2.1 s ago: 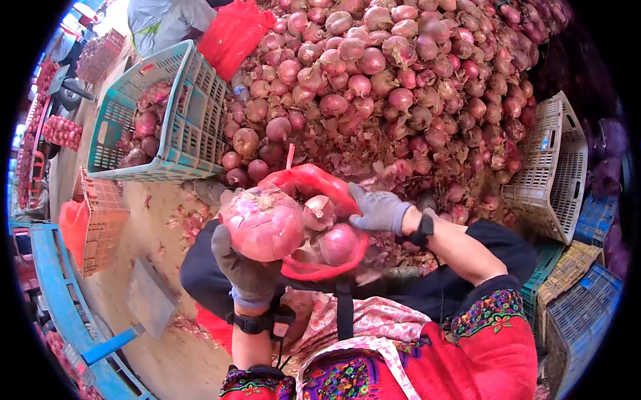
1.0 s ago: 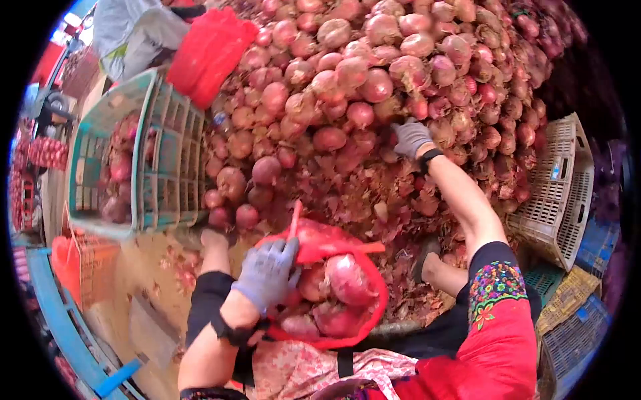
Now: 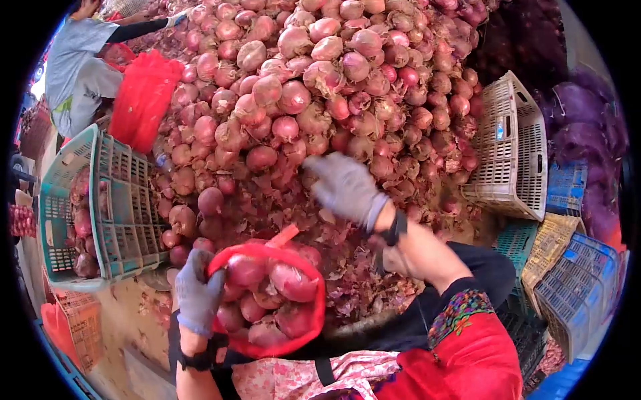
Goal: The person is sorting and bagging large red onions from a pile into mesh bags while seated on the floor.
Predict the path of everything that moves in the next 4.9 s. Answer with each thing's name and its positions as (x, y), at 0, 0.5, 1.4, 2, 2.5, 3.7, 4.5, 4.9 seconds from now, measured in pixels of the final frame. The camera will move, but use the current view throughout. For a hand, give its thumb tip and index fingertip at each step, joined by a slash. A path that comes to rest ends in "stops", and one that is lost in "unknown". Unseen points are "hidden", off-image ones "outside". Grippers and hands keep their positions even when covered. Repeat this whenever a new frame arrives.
red mesh bag: (265, 298) (259, 303) (270, 296) (272, 305) (269, 302) (244, 323) (233, 307) (243, 324)
large red onion: (292, 282) (290, 290) (295, 284) (300, 287) (303, 284) hidden (269, 293) (282, 309)
red onion: (246, 268) (242, 279) (245, 278) (250, 282) (254, 284) hidden (228, 283) (235, 300)
dark red onion: hidden (341, 169) (258, 321) (261, 328) (257, 336) (229, 336) (216, 326) (227, 338)
red onion: hidden hidden hidden (298, 303) (281, 313) (259, 322) (247, 317) (262, 329)
red onion: hidden hidden hidden hidden hidden (220, 187) (226, 136) (288, 286)
left hand: (220, 266)/(213, 259) (221, 288)/(200, 260) (236, 298)/(212, 269) (233, 307)/(214, 282) (235, 311)/(210, 280) (185, 302)/(178, 297) (185, 306)/(175, 295) (225, 356)/(218, 341)
right hand: (319, 183)/(311, 161) (348, 155)/(336, 147) (360, 168)/(369, 143) (327, 332)/(286, 277) (263, 183)/(249, 156) (215, 309)/(193, 318) (216, 146)/(220, 117) (278, 308)/(268, 270)

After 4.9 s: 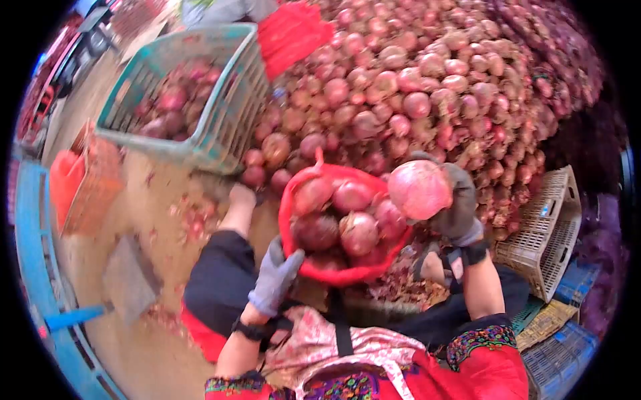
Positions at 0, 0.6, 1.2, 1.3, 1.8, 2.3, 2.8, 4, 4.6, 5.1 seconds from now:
red mesh bag: (343, 223) (339, 237) (329, 243) (330, 245) (330, 243) (327, 241) (329, 242) (340, 220) (353, 227) (349, 222)
large red onion: (391, 217) (393, 224) (385, 229) (386, 231) (386, 228) (383, 228) hidden (388, 216) (392, 212) (388, 216)
red onion: (352, 197) (354, 205) (348, 210) (347, 211) (347, 208) (344, 210) hidden (346, 202) (362, 195) (350, 197)
red onion: (359, 233) (362, 234) hidden hidden hidden hidden (340, 222) (368, 236) stops
red onion: (419, 190) (298, 251) (283, 256) (283, 255) (283, 254) (282, 259) (294, 259) (302, 225) (345, 238) (330, 224)
red onion: hidden hidden hidden hidden hidden hidden hidden (395, 137) (375, 247) (344, 251)
left hand: (304, 248)/(297, 236) (280, 270)/(274, 238) (270, 277)/(255, 241) (269, 274)/(255, 239) (269, 271)/(252, 236) (265, 275)/(242, 241) (269, 279)/(241, 249) (333, 272)/(337, 266) (354, 298)/(358, 295) (369, 287)/(374, 258)
right hand: (425, 188)/(425, 164) (297, 270)/(287, 225) (314, 261)/(303, 227) (311, 260)/(304, 226) (307, 252)/(304, 222) (314, 256)/(306, 230) (326, 258)/(320, 231) (411, 124)/(393, 120) (375, 267)/(368, 250) (378, 183)/(387, 171)

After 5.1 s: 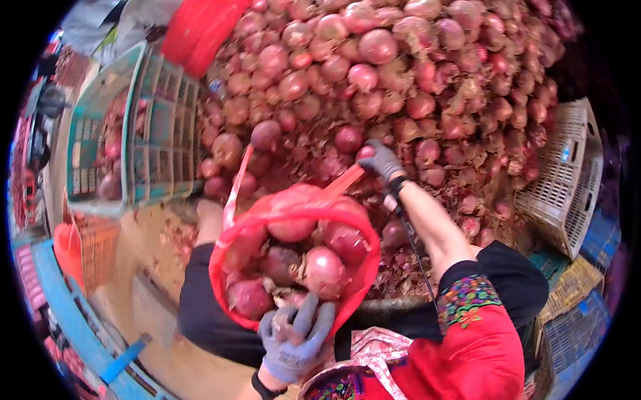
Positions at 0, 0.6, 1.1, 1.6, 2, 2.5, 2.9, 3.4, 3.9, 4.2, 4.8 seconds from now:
red mesh bag: (295, 260) (308, 292) (299, 278) (298, 309) (300, 271) (291, 255) (277, 296) (296, 239) (274, 272) (297, 278) (292, 207)
red onion: (292, 226) (304, 249) (294, 235) hidden hidden hidden hidden hidden hidden hidden hidden
red onion: (324, 272) (329, 285) (325, 277) (323, 303) (316, 280) (309, 272) (312, 266) (316, 257) (296, 284) hidden hidden
red onion: (250, 298) (263, 316) (254, 304) (249, 327) hidden hidden hidden hidden hidden hidden hidden
red onion: (292, 300) (306, 326) (298, 318) (298, 339) (291, 327) (278, 313) (281, 336) (288, 300) (270, 324) (286, 326) hidden
red onion: (368, 155) (355, 335) (352, 311) (349, 336) (339, 320) (327, 309) (331, 337) (336, 301) (313, 328) (333, 329) hidden
red onion: (395, 234) (395, 234) (383, 238) (350, 324) (262, 305) (255, 295) (250, 305) (255, 278) (248, 298) hidden hidden
pale red onion: hidden hidden hidden hidden hidden (353, 115) (281, 297) (265, 215) (262, 233) (261, 227) (260, 214)
red onion: hidden hidden hidden hidden hidden hidden hidden hidden (377, 148) (279, 281) (281, 250)
left hand: (329, 332)/(326, 308) (361, 350)/(354, 355) (361, 347)/(346, 352) (221, 277)/(201, 243) (262, 249)/(245, 207) (258, 235)/(255, 199) (242, 214)/(229, 209) (237, 212)/(230, 199) (238, 214)/(229, 196) (238, 209)/(229, 194) (232, 216)/(226, 203)
right hand: (355, 161)/(365, 140) (349, 332)/(330, 316) (382, 242)/(378, 223) (354, 352)/(327, 320) (333, 135)/(333, 106) (360, 102)/(347, 102) (315, 318)/(243, 270) (366, 115)/(374, 95) (394, 115)/(367, 113) (292, 313)/(253, 290) (331, 107)/(325, 87)

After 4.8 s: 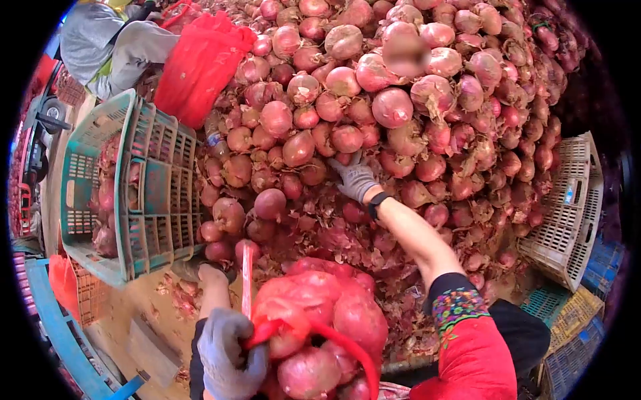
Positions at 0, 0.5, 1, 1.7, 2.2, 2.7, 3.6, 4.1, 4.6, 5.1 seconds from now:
red mesh bag: (316, 330) (315, 315) (306, 391) outside outside (344, 394) (339, 366) (332, 351) (325, 375) (328, 356)
pale red onion: (283, 338) (282, 349) (281, 361) hidden hidden hidden hidden hidden hidden hidden
red onion: (309, 372) (313, 362) (306, 395) hidden hidden hidden hidden hidden hidden hidden
large red onion: (393, 107) (391, 104) (407, 245) outside outside hidden hidden hidden hidden hidden
purple onion: hidden hidden hidden hidden hidden hidden hidden hidden (477, 301) (313, 376)
left hand: (254, 337)/(248, 330) (256, 341)/(249, 324) (262, 349)/(239, 325) outside outside (339, 366)/(313, 341) (297, 390)/(273, 376) (261, 371)/(229, 334) (259, 380)/(233, 350) (242, 366)/(231, 339)
right hand: (340, 176)/(334, 153) (381, 119)/(373, 100) (450, 222)/(397, 219) outside/(388, 372) outside/(407, 392) outside (525, 232)/(517, 218) (465, 212)/(480, 182) (475, 331)/(478, 260) (381, 370)/(357, 342)

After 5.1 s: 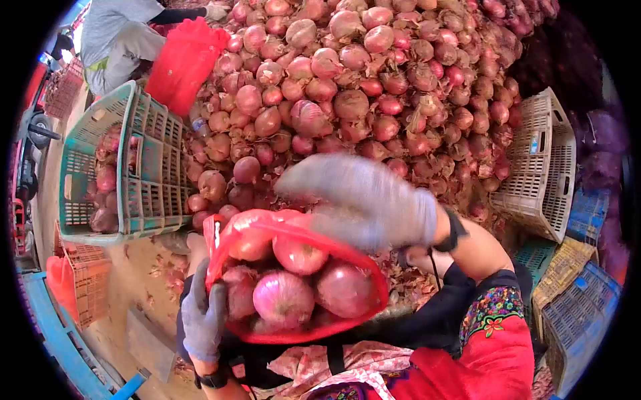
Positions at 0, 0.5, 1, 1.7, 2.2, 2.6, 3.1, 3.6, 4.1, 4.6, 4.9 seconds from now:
red mesh bag: (295, 275) (268, 291) (277, 295) (274, 253) (273, 302) (247, 364) (278, 307) (292, 275) (276, 344) (272, 286) (274, 270)
purple onion: (283, 298) (279, 314) (285, 320) (283, 295) (286, 314) (258, 363) (284, 301) (285, 299) (286, 339) (278, 304) (277, 299)
red onion: hidden (340, 175) (204, 293) (210, 277) hidden hidden hidden (218, 281) (209, 324) (208, 293) (206, 289)
red onion: hidden hidden hidden (348, 110) (391, 194) (209, 348) (224, 343) (239, 333) (225, 370) (221, 336) (218, 325)
red onion: hidden hidden hidden hidden hidden hidden hidden (397, 164) (396, 309) (277, 346) (267, 333)
left hand: (216, 283)/(208, 261) (201, 291)/(202, 285) (178, 284)/(178, 278) (181, 281)/(169, 281) (238, 338)/(209, 309) (215, 387)/(173, 356) (217, 375)/(194, 369) (308, 360)/(297, 349) (300, 397)/outside (303, 374)/(307, 365) (312, 353)/(310, 332)
right hand: (315, 223)/(287, 186) (342, 167)/(336, 161) (220, 306)/(208, 287) (353, 97)/(354, 95) (461, 180)/(419, 138) (220, 367)/(216, 329) (481, 253)/(483, 247) (391, 169)/(407, 148) (437, 281)/(358, 256) (323, 131)/(320, 125) (329, 148)/(328, 130)

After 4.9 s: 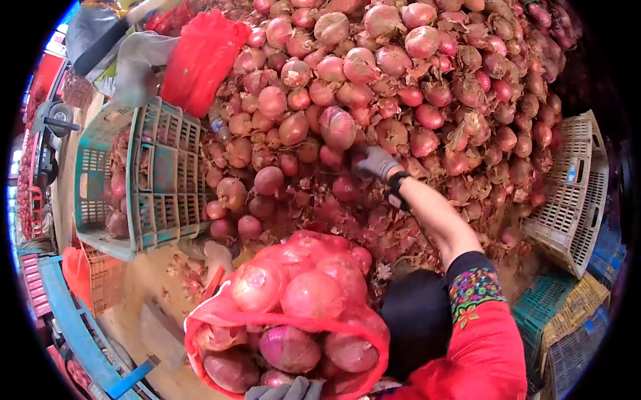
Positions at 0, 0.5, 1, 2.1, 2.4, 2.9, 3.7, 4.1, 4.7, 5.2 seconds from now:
red mesh bag: (288, 320) (288, 369) (291, 328) (285, 379) (286, 329) (299, 354) (296, 331) (316, 304) (295, 380) (267, 372)
purple onion: (289, 349) (287, 361) (290, 355) (288, 374) (284, 360) (292, 362) (286, 333) (293, 345) (299, 374) (291, 374)
red onion: (218, 335) (223, 351) (218, 342) hidden hidden hidden hidden hidden hidden hidden
red onion: (230, 370) (238, 391) (234, 376) hidden hidden hidden hidden hidden hidden hidden
red onion: (277, 380) outside (282, 388) outside outside outside hidden hidden hidden hidden
red onion: (361, 160) outside (333, 393) outside outside (331, 399) (312, 369) (326, 379) outside (327, 397)
bright red onion: (346, 188) (346, 188) (342, 193) (249, 350) (249, 369) (244, 349) (223, 331) (231, 356) (244, 348) (254, 327)
oval papery onion: (338, 128) (338, 128) (338, 128) (338, 128) (333, 136) (423, 169) hidden hidden hidden hidden
red onion: hidden hidden hidden hidden hidden hidden hidden (461, 183) (491, 274) (252, 391)
left hand: (318, 399)/(319, 384) outside outside (223, 351)/(209, 322) (223, 345)/(209, 309) (219, 335)/(211, 311) (218, 319)/(215, 285) (238, 313)/(240, 282) (245, 328)/(236, 316) (230, 321)/(219, 302)
right hand: (357, 168)/(357, 148) outside (350, 197)/(337, 179) (264, 355)/(209, 322) (328, 132)/(332, 109) (459, 165)/(416, 146) (579, 218)/(569, 205) (456, 186)/(469, 170) (524, 284)/(510, 250) outside/(287, 394)

